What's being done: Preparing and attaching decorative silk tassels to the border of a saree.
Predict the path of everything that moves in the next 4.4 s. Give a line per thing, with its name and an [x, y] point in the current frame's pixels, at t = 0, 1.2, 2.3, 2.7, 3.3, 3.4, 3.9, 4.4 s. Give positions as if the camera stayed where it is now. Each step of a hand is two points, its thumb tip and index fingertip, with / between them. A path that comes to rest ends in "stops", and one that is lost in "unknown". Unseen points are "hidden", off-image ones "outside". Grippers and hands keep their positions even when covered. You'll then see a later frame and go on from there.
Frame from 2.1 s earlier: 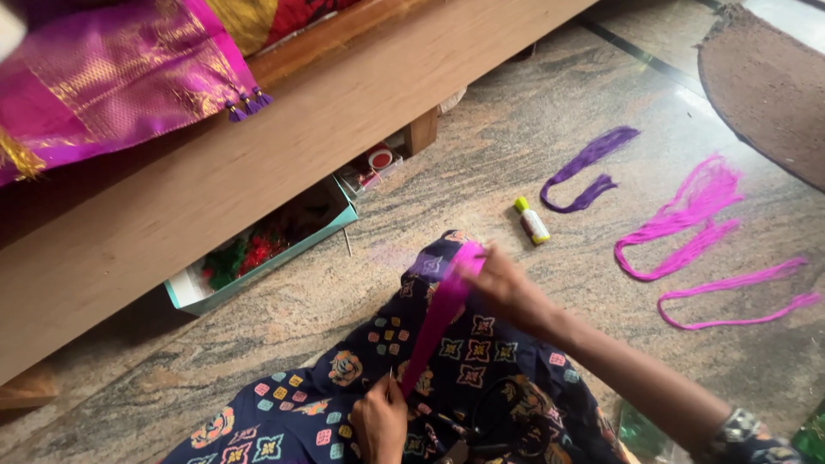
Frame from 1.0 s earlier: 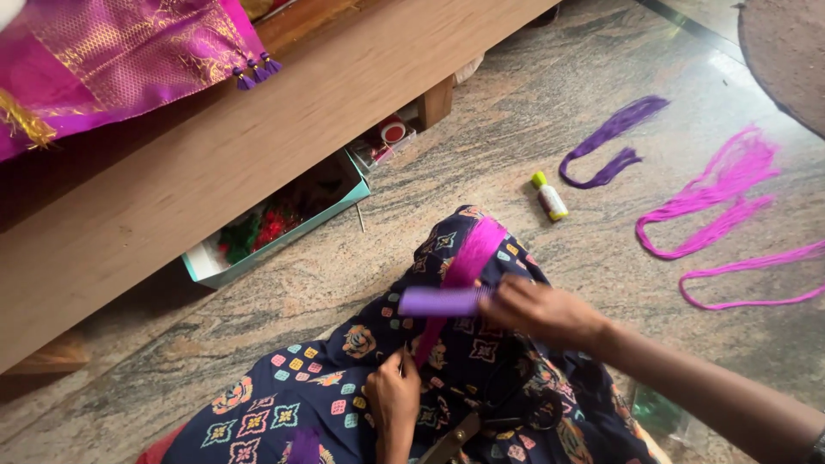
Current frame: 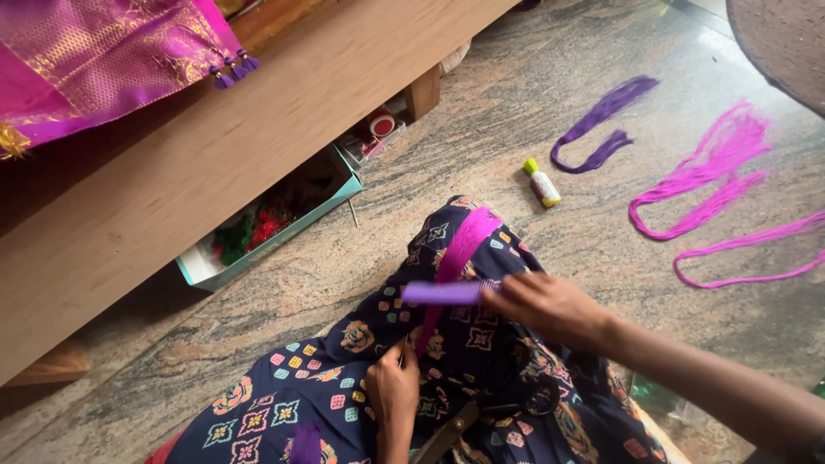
magenta silk thread bundle: [450, 271] [442, 295] [359, 246] [340, 216] [262, 170] [275, 187] [295, 187] [291, 180]
purple plastic comb: [447, 294] [510, 245] hidden hidden hidden hidden hidden hidden
left hand: [406, 342]/[405, 342] [393, 341]/[394, 343] [287, 187]/[291, 187] [248, 109]/[256, 108] [247, 116]/[261, 122] [235, 112]/[250, 116] [219, 105]/[231, 107] [220, 110]/[235, 113]
right hand: [513, 304]/[486, 288] [557, 271]/[544, 265] [351, 161]/[342, 166] [312, 120]/[300, 120] [274, 104]/[267, 103] [281, 118]/[271, 109] [286, 135]/[279, 133] [273, 130]/[267, 122]

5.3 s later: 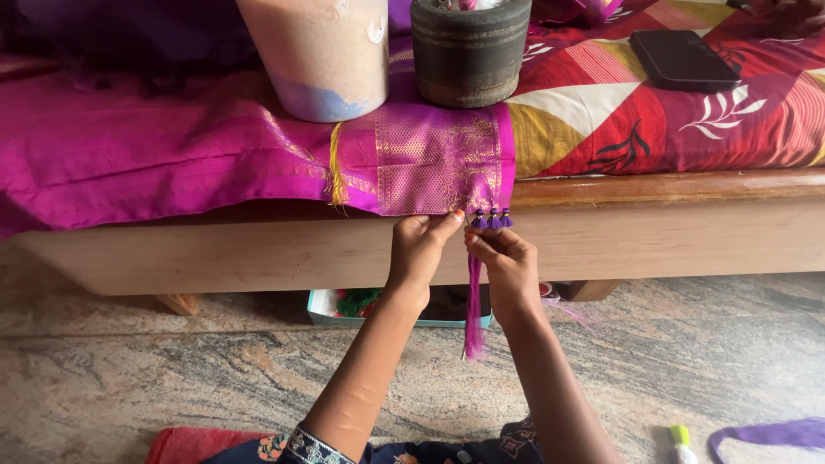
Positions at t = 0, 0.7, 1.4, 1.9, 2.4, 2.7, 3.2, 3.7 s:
magenta silk thread bundle: [474, 303] [528, 380] [560, 390] stops
large black-handled scissors: hidden hidden hidden hidden hidden [666, 362] [598, 276] [596, 268]
left hand: [456, 215]/[462, 214] [469, 221]/[470, 220] [462, 211]/[464, 212] [465, 209]/[467, 207] [465, 212]/[465, 215] [460, 230]/[461, 230] stops
right hand: [471, 238]/[470, 230] [536, 363]/[526, 354] outside unknown

